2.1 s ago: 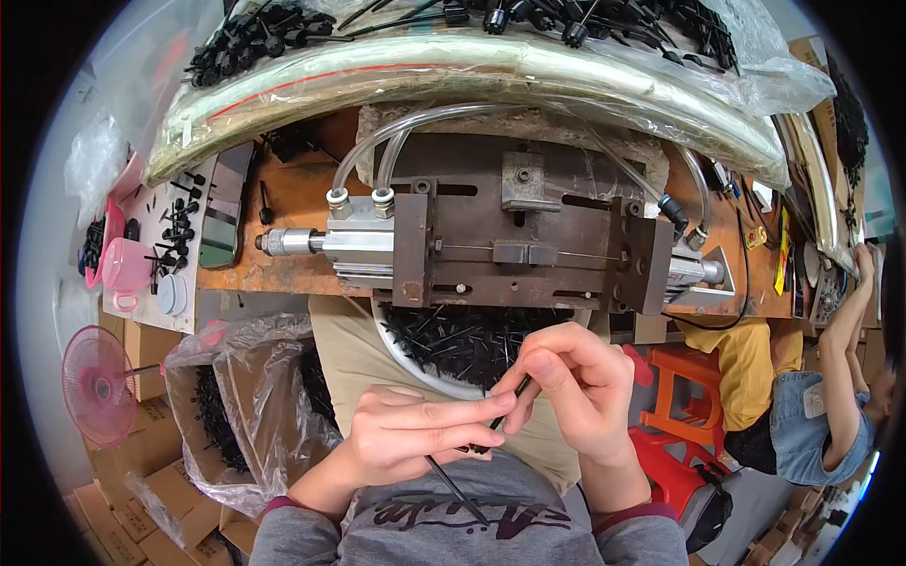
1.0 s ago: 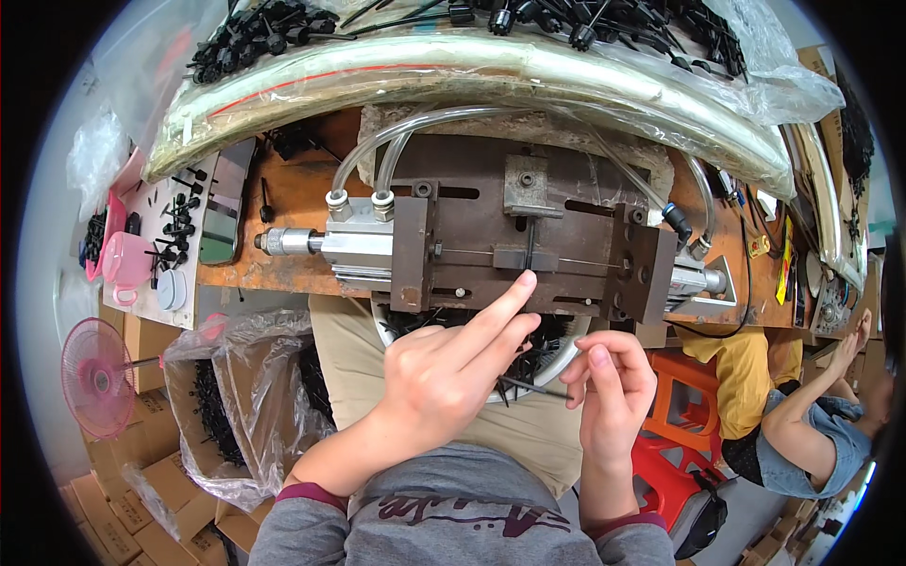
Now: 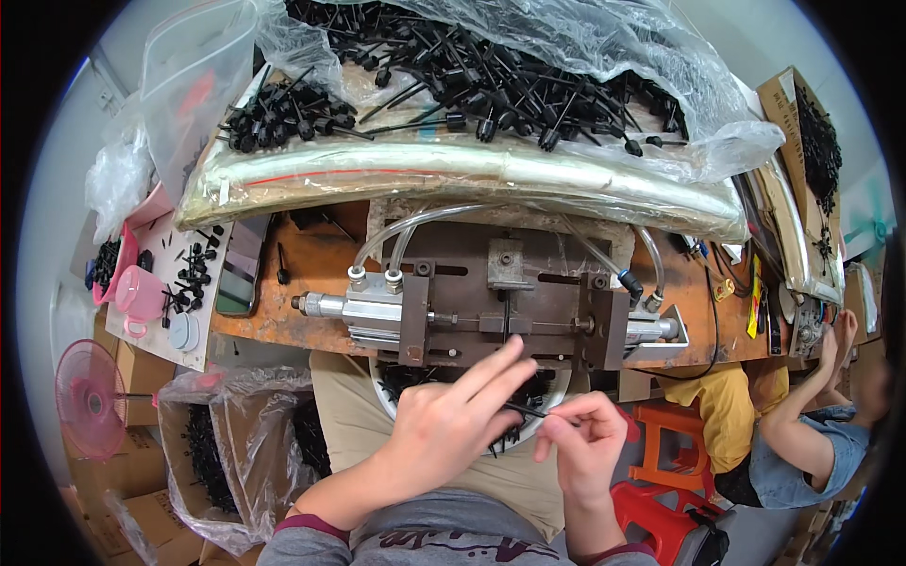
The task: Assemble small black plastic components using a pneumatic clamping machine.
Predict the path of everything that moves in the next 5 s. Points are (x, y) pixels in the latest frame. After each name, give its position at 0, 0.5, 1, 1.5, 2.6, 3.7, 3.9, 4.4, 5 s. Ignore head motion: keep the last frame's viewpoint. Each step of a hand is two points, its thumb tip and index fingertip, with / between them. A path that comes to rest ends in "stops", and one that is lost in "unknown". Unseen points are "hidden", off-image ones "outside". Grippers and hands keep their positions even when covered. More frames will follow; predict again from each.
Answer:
black plastic stem part: (528, 412) (546, 421) (514, 345) (512, 307) hidden hidden hidden hidden hidden
black plastic stem part: hidden hidden hidden hidden hidden (501, 125) (472, 249) (508, 316) (507, 307)
black plastic stem part: hidden hidden hidden hidden hidden hidden hidden (542, 107) (667, 122)
left hand: (509, 416)/(518, 378) (497, 489)/(516, 465) (487, 434)/(498, 410) (495, 396)/(502, 370) (535, 130)/(542, 103) (469, 189)/(488, 170) (469, 371)/(472, 327) (498, 396)/(501, 376) (499, 389)/(502, 369)
right hand: (546, 425)/(554, 411) (588, 383)/(554, 389) (573, 378)/(556, 365) (557, 400)/(546, 392) (541, 434)/(531, 424) (585, 343)/(587, 326) (584, 194)/(585, 165) (568, 102)/(567, 91) (656, 117)/(656, 113)

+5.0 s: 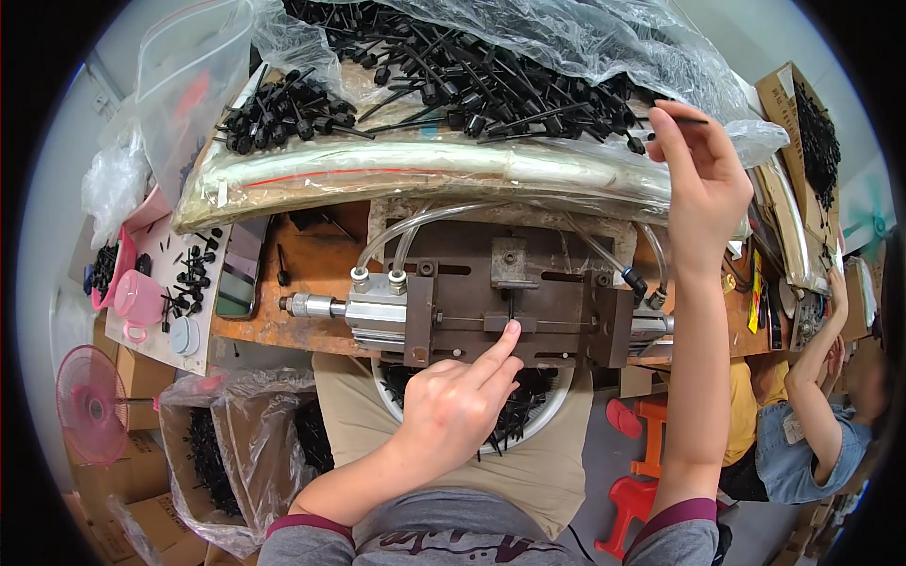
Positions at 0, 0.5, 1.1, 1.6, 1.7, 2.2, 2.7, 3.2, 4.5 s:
black plastic stem part: (671, 120) (565, 328) (512, 315) (512, 302) (512, 301) (513, 321) hidden hidden hidden
bunch of black plastic stem parts: hidden hidden hidden (571, 114) (587, 110) (690, 149) (590, 327) (646, 369) hidden
black plastic stem part: hidden hidden hidden hidden hidden hidden (558, 355) (512, 313) hidden
left hand: (505, 388)/(507, 368) (538, 402)/(538, 354) (508, 397)/(510, 377) (506, 385)/(509, 368) (506, 385)/(509, 368) (512, 416)/(512, 393) (518, 420)/(531, 399) (506, 392)/(505, 373) (490, 409)/(497, 392)
right hand: (660, 115)/(659, 111) (555, 298)/(568, 312) (551, 117)/(566, 85) (592, 119)/(599, 106) (609, 122)/(615, 112) (686, 131)/(666, 140) (575, 337)/(538, 349) (604, 348)/(595, 322) (550, 397)/(614, 367)

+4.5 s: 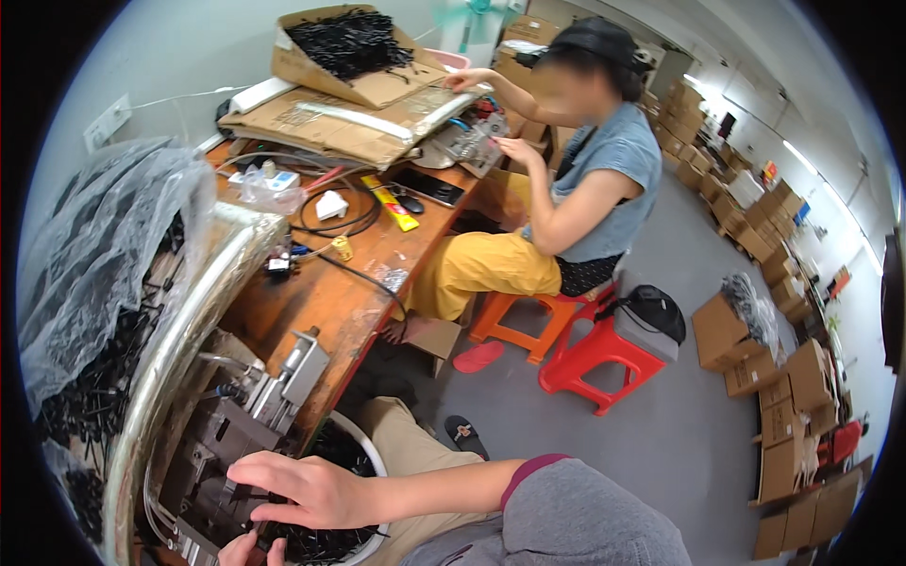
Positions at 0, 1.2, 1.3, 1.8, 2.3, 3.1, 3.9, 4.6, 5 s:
bunch of black plastic stem parts: hidden (245, 501) (244, 501) (252, 512) (256, 515) (265, 522) (271, 527) (272, 528) (348, 404)
left hand: (269, 540)/(250, 533) (265, 525)/(248, 516) stops
right hand: (258, 510)/(234, 472) (259, 515)/(249, 493) (259, 517)/(250, 494) (266, 527)/(255, 503) (270, 528)/(260, 507) (278, 534)/(263, 514) (280, 541)/(267, 521) (280, 542)/(268, 524) (330, 412)/(354, 385)

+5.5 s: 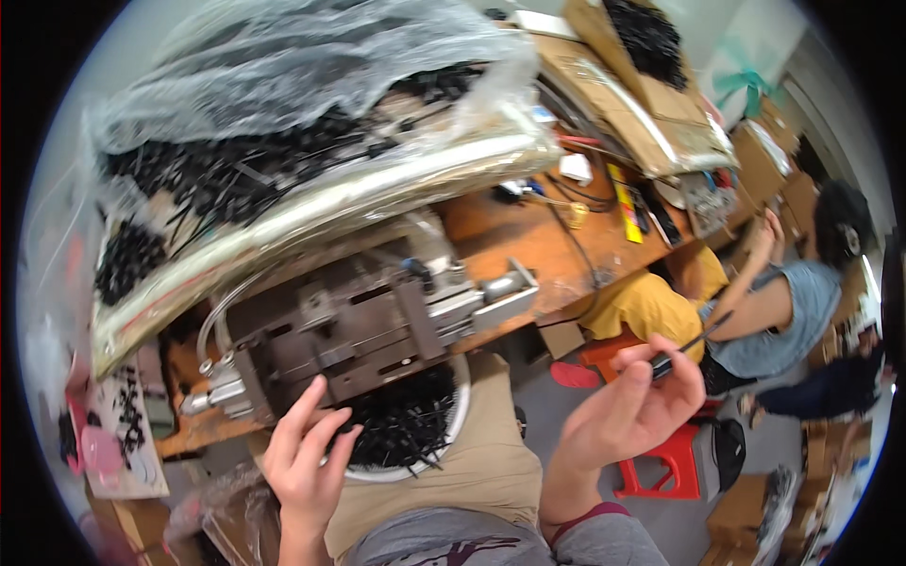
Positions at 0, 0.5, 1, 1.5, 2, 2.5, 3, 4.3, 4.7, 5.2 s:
bunch of black plastic stem parts: (685, 347) (486, 362) (450, 375) (424, 383) (366, 365) (341, 342) (305, 383) hidden hidden hidden
black plastic stem part: (317, 365) (345, 343) (335, 343) (335, 343) hidden hidden hidden hidden hidden hidden
bunch of black plastic stem parts: hidden hidden hidden hidden hidden hidden hidden (317, 123) (335, 132) (338, 94)
left hand: (351, 432)/(338, 415) (369, 415)/(359, 397) (364, 416)/(355, 396) (364, 415)/(355, 397) (384, 473)/(379, 452) (401, 472)/(399, 467) (416, 471)/(409, 430) (421, 480)/(423, 446) (420, 473)/(425, 446) (417, 480)/(423, 446)
right hand: (607, 369)/(660, 364) (444, 420)/(468, 391) (418, 434)/(433, 405) (406, 445)/(407, 418) (389, 423)/(372, 401) (378, 412)/(361, 394) (315, 335)/(306, 306) (325, 139)/(321, 105) (346, 134)/(332, 111) (341, 104)/(343, 86)

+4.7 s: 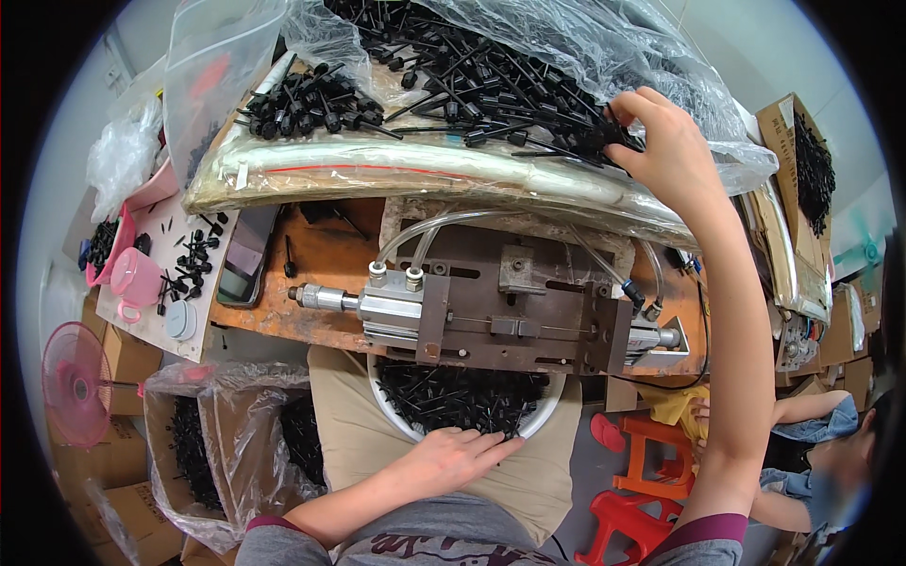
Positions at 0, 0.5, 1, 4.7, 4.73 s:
bunch of black plastic stem parts: (612, 130) (632, 102) (620, 127) (655, 201) (650, 225)
left hand: (493, 461)/(518, 439) (487, 466)/(518, 438) (490, 464)/(517, 441) (407, 454)/(404, 436) (415, 457)/(412, 439)
right hand: (620, 139)/(617, 111) (633, 113)/(638, 98) (620, 136)/(624, 109) (674, 204)/(673, 176) (670, 224)/(666, 196)

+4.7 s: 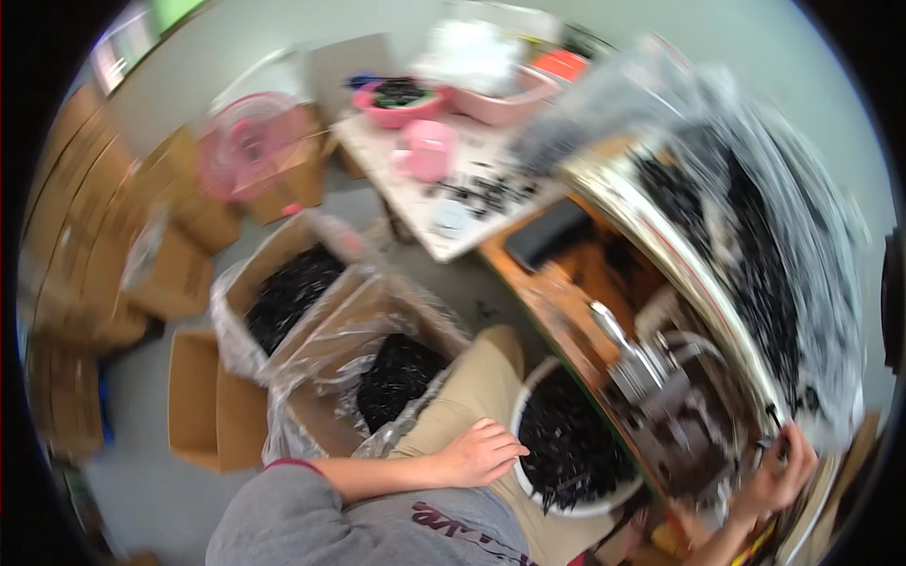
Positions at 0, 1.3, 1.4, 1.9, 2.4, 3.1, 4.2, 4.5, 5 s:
bunch of black plastic stem parts: (776, 436) (679, 485) (677, 485) (671, 492) (672, 496) (667, 493) (662, 502) (661, 501) (697, 518)
black plastic stem part: hidden (628, 501) (625, 503) (623, 507) (623, 506) (623, 502) (618, 508) (616, 506) (678, 435)
left hand: (513, 466)/(527, 454) (585, 523)/(614, 509) (583, 526)/(608, 512) (580, 528)/(601, 515) (581, 526)/(600, 515) (580, 519)/(600, 509) (578, 525)/(600, 515) (578, 524)/(598, 512) (632, 475)/(647, 463)
right hand: (783, 442)/(794, 425) (652, 499)/(673, 480) (646, 501)/(668, 482) (641, 509)/(658, 488) (639, 512)/(657, 491) (637, 510)/(656, 488) (627, 521)/(646, 494) (626, 519)/(645, 493) (680, 520)/(691, 522)

